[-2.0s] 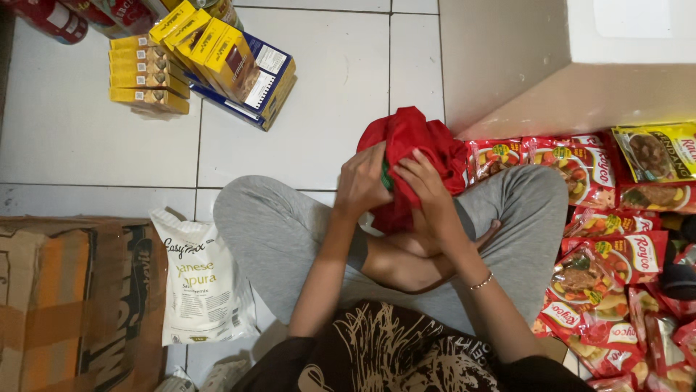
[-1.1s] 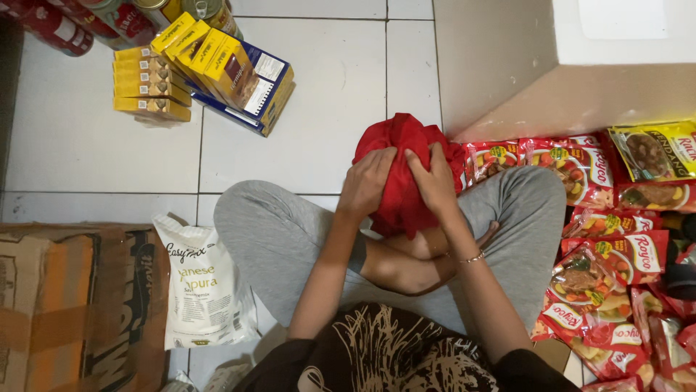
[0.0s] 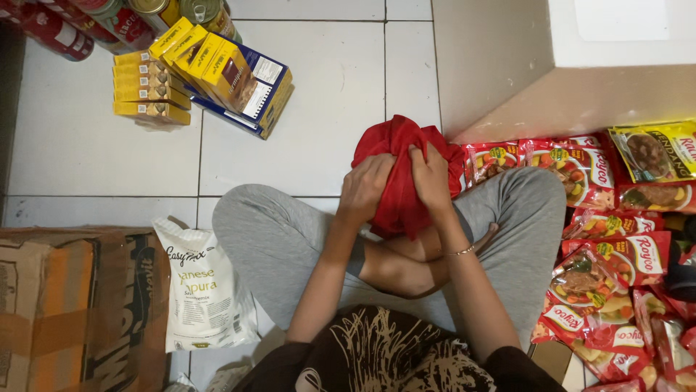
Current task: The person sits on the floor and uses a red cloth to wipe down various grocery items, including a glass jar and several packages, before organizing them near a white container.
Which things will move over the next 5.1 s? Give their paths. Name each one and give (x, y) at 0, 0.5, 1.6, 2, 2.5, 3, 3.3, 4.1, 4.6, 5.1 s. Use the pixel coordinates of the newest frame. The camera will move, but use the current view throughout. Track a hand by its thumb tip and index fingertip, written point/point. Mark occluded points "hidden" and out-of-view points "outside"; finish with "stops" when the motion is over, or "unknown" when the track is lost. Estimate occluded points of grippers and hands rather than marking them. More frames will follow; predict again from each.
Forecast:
glass sauce jar with green label and gold lid: (384, 173) (377, 154) (384, 181) (378, 179) (381, 165) (395, 161) (382, 162) (385, 169) (381, 173) (384, 175)
red cloth: (402, 172) (414, 183) (419, 180) (419, 176) (417, 169) (409, 165) (415, 171) stops
left hand: (391, 179)/(397, 167) (398, 176)/(368, 141) (387, 168)/(405, 175) (373, 157)/(402, 165) (395, 183)/(381, 159) (388, 181)/(389, 148) (399, 191)/(375, 151) (404, 196)/(380, 154) (400, 198)/(380, 155) (398, 202)/(382, 155)
right hand: (415, 149)/(411, 158) (448, 162)/(436, 169) (411, 174)/(398, 159) (404, 170)/(395, 173) (408, 199)/(401, 173) (397, 188)/(395, 167) (416, 200)/(401, 183) (405, 158)/(394, 152) (406, 181)/(398, 176) (412, 180)/(403, 186)

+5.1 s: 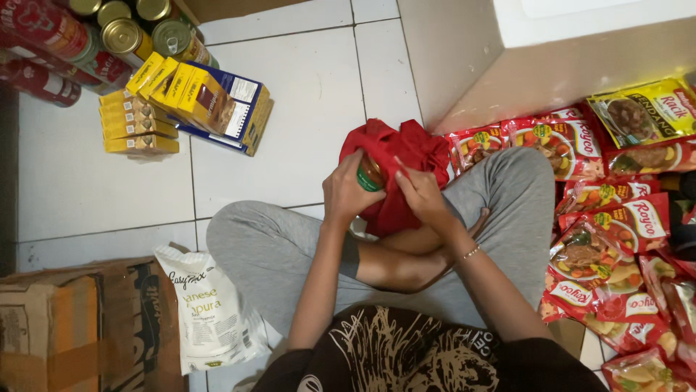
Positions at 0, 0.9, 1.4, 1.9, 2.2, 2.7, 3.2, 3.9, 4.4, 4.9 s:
glass sauce jar with green label and gold lid: (370, 175) (322, 161) (340, 165) (350, 181) (361, 174) (351, 175) (341, 178) (334, 178) (347, 174) (338, 171)
left hand: (387, 200)/(365, 156) (307, 153)/(334, 153) (318, 151)/(335, 140) (323, 157)/(353, 143) (353, 163)/(363, 153) (353, 166)/(368, 162) (314, 166)/(344, 152) (303, 174)/(329, 152) (318, 170)/(345, 138) (318, 170)/(335, 145)
right hand: (397, 177)/(389, 184) (340, 221)/(347, 204) (398, 160)/(363, 174) (394, 153)/(363, 163) (378, 181)/(367, 185) (363, 209)/(368, 193) (365, 185)/(366, 171) (376, 188)/(375, 176) (385, 192)/(381, 192) (391, 201)/(396, 185)

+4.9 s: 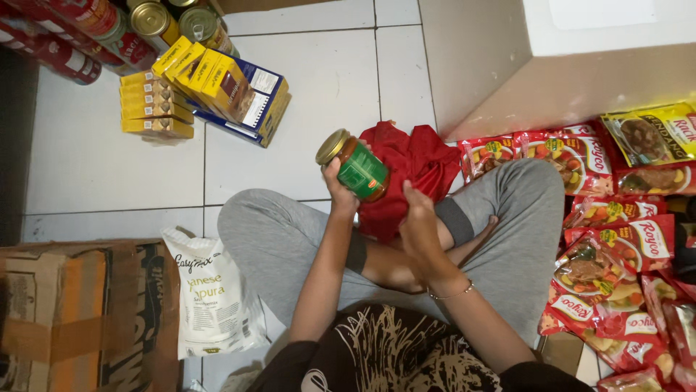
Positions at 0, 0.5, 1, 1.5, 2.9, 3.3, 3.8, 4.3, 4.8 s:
glass sauce jar with green label and gold lid: (356, 167) (355, 162) (352, 166) (339, 173) (389, 162) (364, 160) (360, 161) (363, 160) (335, 161)
left hand: (336, 164)/(355, 141) (337, 157)/(346, 139) (335, 145)/(364, 132) (318, 147)/(356, 133) (363, 147)/(377, 134) (344, 150)/(375, 146) (353, 141)/(370, 138) (338, 150)/(367, 144) (312, 156)/(342, 150)
right hand: (402, 202)/(408, 187) (388, 207)/(389, 207) (375, 199)/(376, 180) (353, 188)/(361, 163) (405, 192)/(400, 182) (427, 172)/(435, 179) (379, 181)/(373, 161) (422, 173)/(422, 179) (365, 218)/(360, 185)

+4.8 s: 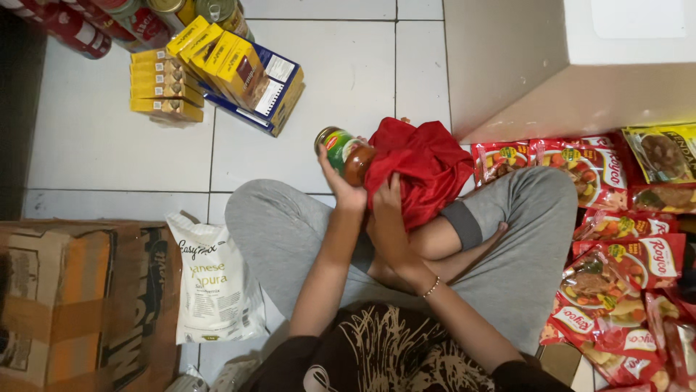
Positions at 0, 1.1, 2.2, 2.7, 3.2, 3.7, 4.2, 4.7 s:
glass sauce jar with green label and gold lid: (345, 155) (350, 133) (366, 153) (377, 154) (398, 164) (403, 170) (400, 173) (401, 179)
red cloth: (419, 169) (411, 156) (446, 192) (431, 190) (419, 197) (423, 199) (424, 205) (431, 205)
left hand: (322, 148)/(352, 144) (321, 138)/(366, 129) (333, 145)/(372, 137) (349, 138)/(367, 130) (386, 151)/(394, 140) (408, 154)/(407, 144) (405, 151)/(406, 144) (399, 158)/(413, 156)
right hand: (371, 214)/(368, 180) (361, 192)/(350, 164) (545, 184)/(514, 148) (469, 174)/(471, 172) (426, 184)/(414, 161) (440, 185)/(428, 178) (446, 187)/(436, 187) (436, 177)/(432, 181)

